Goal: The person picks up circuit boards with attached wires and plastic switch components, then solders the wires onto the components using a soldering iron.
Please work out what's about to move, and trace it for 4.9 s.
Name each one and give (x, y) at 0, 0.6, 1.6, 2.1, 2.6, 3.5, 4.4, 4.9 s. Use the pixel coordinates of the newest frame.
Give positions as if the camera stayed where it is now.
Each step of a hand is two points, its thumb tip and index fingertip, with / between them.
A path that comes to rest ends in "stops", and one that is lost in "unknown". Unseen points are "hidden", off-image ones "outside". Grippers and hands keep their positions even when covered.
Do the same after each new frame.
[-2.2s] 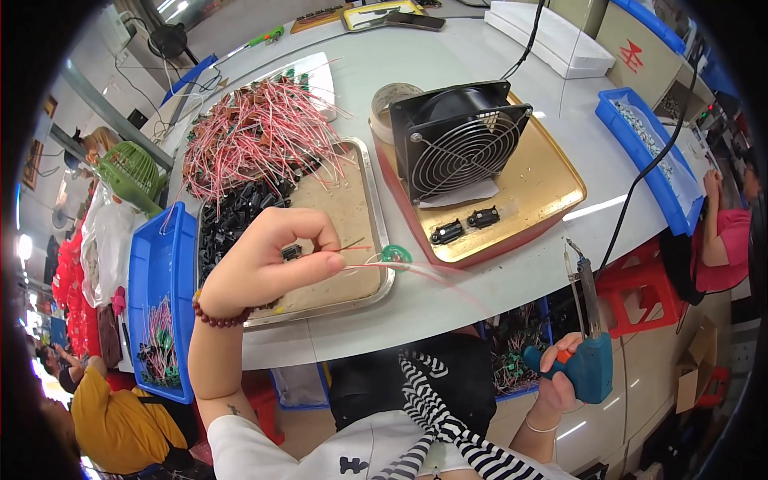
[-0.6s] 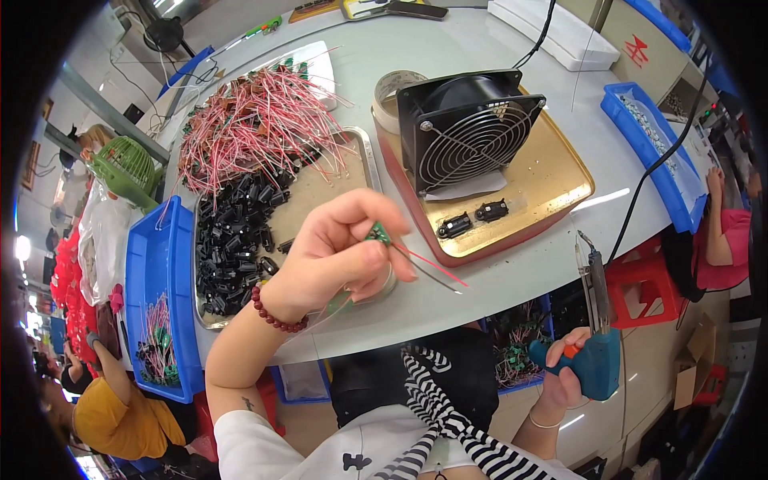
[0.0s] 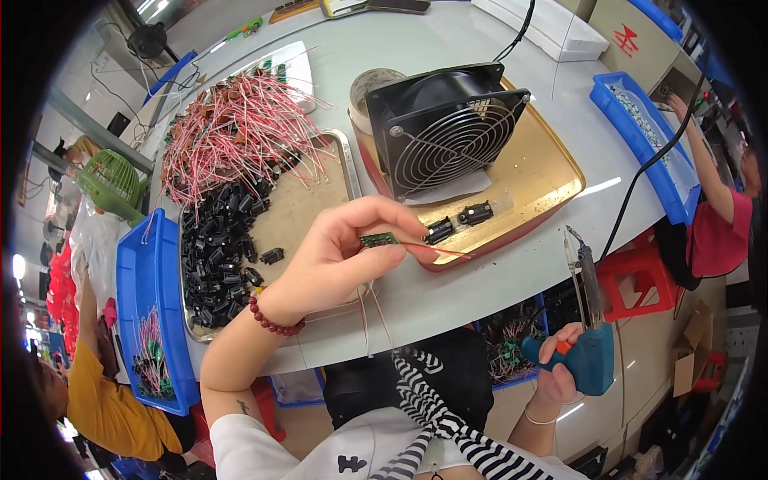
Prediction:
teal soldering gun: (592, 346) (592, 342) (558, 351) (536, 351) (540, 348) (545, 342) (551, 343) (556, 344)
green circuit board with wires: (378, 240) (374, 235) (376, 222) (384, 230) (387, 231) (392, 228) (391, 228) (387, 218)
left hand: (400, 252)/(417, 241) (401, 251)/(416, 242) (407, 223)/(405, 217) (408, 232)/(409, 225) (409, 232)/(411, 224) (410, 228)/(411, 219) (411, 228)/(410, 222) (401, 250)/(413, 232)
right hand: (557, 367)/(573, 333) (557, 366)/(571, 331) (524, 367)/(537, 333) (499, 364)/(511, 342) (502, 363)/(511, 348) (508, 364)/(519, 330) (510, 368)/(526, 325) (515, 370)/(531, 325)

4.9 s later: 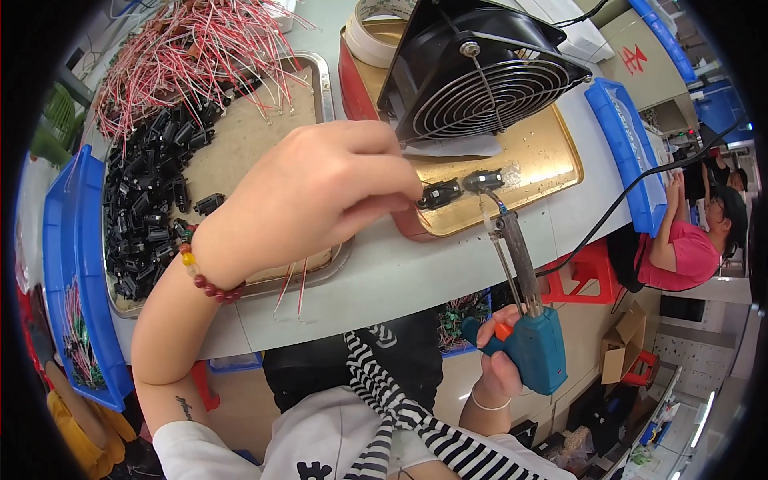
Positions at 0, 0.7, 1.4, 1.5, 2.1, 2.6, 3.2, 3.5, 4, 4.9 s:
teal soldering gun: (536, 332) (519, 335) (521, 331) (522, 331) (531, 333) (533, 333) (503, 333) (516, 329) (565, 324) (540, 322)
green circuit board with wires: (378, 167) (378, 147) (373, 155) hidden hidden hidden (341, 177) (374, 190) (224, 258) (100, 372)
black plastic switch: (440, 193) (440, 193) (440, 193) (440, 193) (440, 193) (440, 193) (430, 199) (477, 174) hidden hidden
left hand: (390, 211)/(411, 190) (374, 192)/(390, 178) (376, 194)/(392, 180) (376, 194)/(392, 180) (378, 194)/(394, 180) (377, 195)/(390, 180) (356, 196)/(336, 177) (375, 187)/(351, 176) (223, 297)/(219, 265) (110, 381)/(106, 387)
right hand: (492, 356)/(511, 310) (483, 348)/(490, 329) (486, 345)/(488, 324) (486, 346)/(488, 322) (492, 356)/(500, 312) (492, 357)/(504, 311) (478, 348)/(489, 317) (495, 347)/(503, 318) (527, 349)/(545, 303) (508, 341)/(525, 298)

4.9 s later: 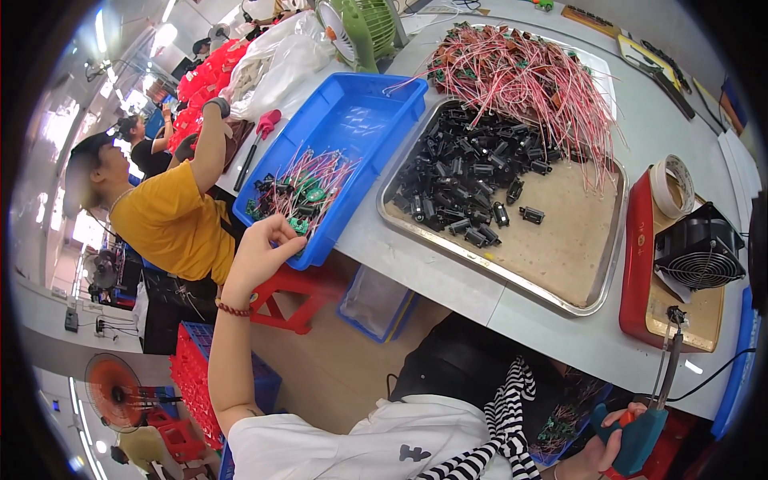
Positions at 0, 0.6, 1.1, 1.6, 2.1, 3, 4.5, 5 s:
teal soldering gun: (643, 427) (645, 444) (634, 458) (633, 453) (629, 460) (637, 452) (623, 462) (624, 457)
green circuit board with wires: hidden hidden hidden hidden hidden outside (601, 276) (614, 291)
black plastic switch: (532, 215) (532, 215) (540, 218) (568, 230) stops
left hand: (300, 238)/(288, 238) (311, 189)/(306, 189) (535, 220)/(542, 210) (570, 187)/(579, 181) (576, 45)/(573, 43) outside (591, 257)/(608, 270) (623, 314)/(633, 301)
right hand: (620, 429)/(645, 407) (621, 436)/(649, 419) (613, 451)/(632, 435) (618, 448)/(632, 430) (612, 452)/(631, 439) (617, 445)/(641, 434) (597, 457)/(621, 443) (597, 452)/(622, 437)

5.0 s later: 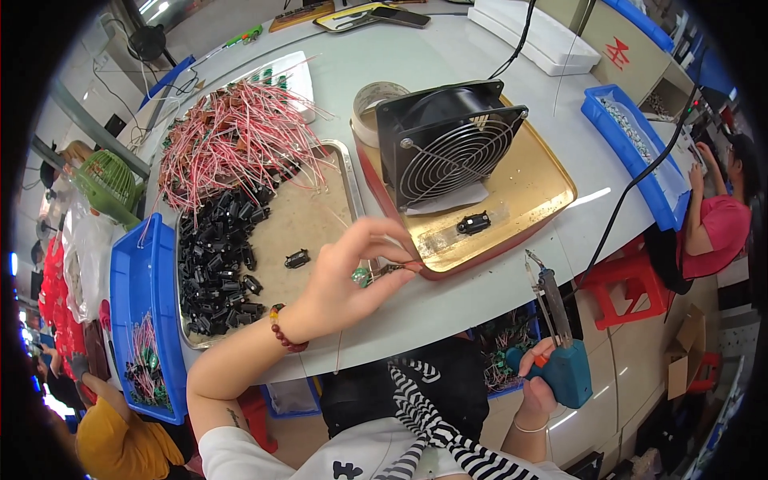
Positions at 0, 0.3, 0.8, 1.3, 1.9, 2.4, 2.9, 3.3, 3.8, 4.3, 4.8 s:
teal soldering gun: (568, 360) (567, 360) (572, 355) (571, 346) (558, 335) (553, 334) (553, 332) (558, 328) (588, 346) (635, 410) (635, 415)
green circuit board with wires: (373, 272) (390, 254) (405, 248) hidden hidden hidden hidden hidden hidden hidden hidden
left hand: (405, 280)/(404, 262) (414, 265)/(418, 259) (435, 251)/(453, 236) (457, 227)/(457, 218) (456, 218)/(453, 210) unknown
right hand: (530, 381)/(547, 346) (532, 378)/(548, 347) (536, 375)/(552, 340) (535, 369)/(550, 331) (525, 351)/(532, 327) (519, 350)/(528, 329) (520, 351)/(527, 330) (524, 351)/(535, 315) (548, 399)/(574, 324) (553, 457)/(650, 359) (576, 448)/(644, 361)

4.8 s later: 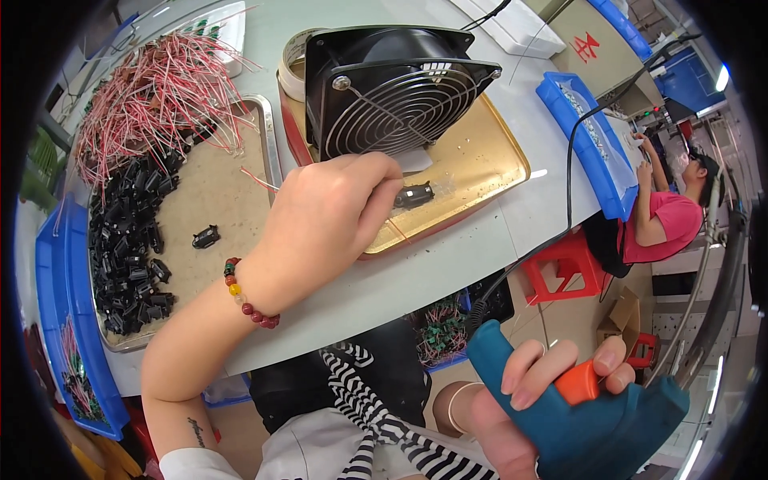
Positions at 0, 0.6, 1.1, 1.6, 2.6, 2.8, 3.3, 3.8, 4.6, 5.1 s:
teal soldering gun: (618, 426) (637, 412) (581, 345) (520, 315) (504, 318) (504, 317) (503, 315) (518, 321) (530, 317) (531, 318)
left hand: (386, 185)/(384, 178) (380, 184)/(379, 176) (375, 223)/(377, 208) (355, 200)/(360, 192) (359, 205)/(359, 197) (360, 207)/(357, 199) (362, 206)/(360, 197) (362, 208)/(361, 199) (364, 215)/(366, 202) (382, 229)/(364, 201)
right hand: (552, 461)/(626, 370) (551, 470)/(639, 350) (526, 405)/(560, 302) (507, 363)/(491, 300) (489, 353)/(476, 325) (487, 352)/(474, 324) (487, 355)/(475, 314) (504, 368)/(498, 301) (517, 359)/(511, 295) (519, 356)/(511, 299)

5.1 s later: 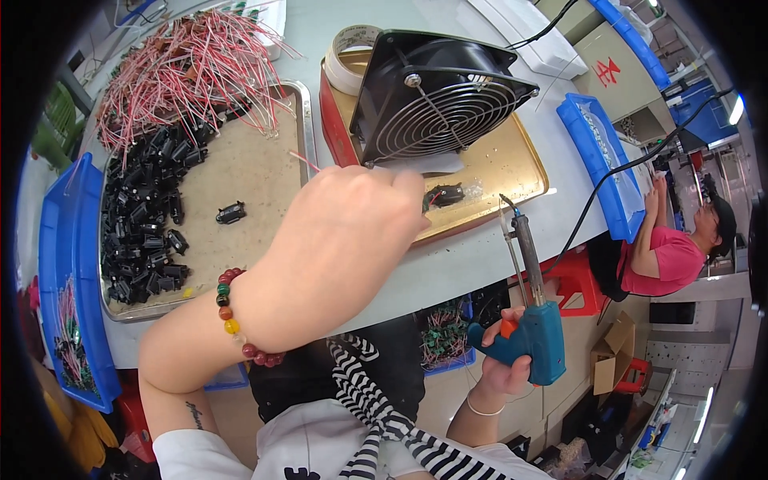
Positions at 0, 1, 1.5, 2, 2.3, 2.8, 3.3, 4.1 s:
teal soldering gun: (540, 325) (539, 306) (536, 311) (549, 333) (556, 342) (544, 335) (546, 335) (539, 327)
black plastic switch: (445, 196) (58, 348) hidden hidden hidden hidden hidden hidden
black plastic switch: (230, 212) (230, 212) (230, 212) (230, 212) (230, 212) (230, 212) (230, 212) (317, 203)
left hand: (418, 224)/(405, 195) (52, 358)/(50, 360) (65, 374)/(58, 375) outside outside (390, 163)/(360, 84) (301, 136)/(291, 85) (302, 220)/(301, 199)
right hand: (526, 361)/(522, 307) (528, 335)/(520, 280) (529, 346)/(521, 290) (518, 360)/(531, 311) (526, 364)/(536, 322) (512, 356)/(523, 310) (514, 356)/(526, 312) (505, 348)/(519, 303)

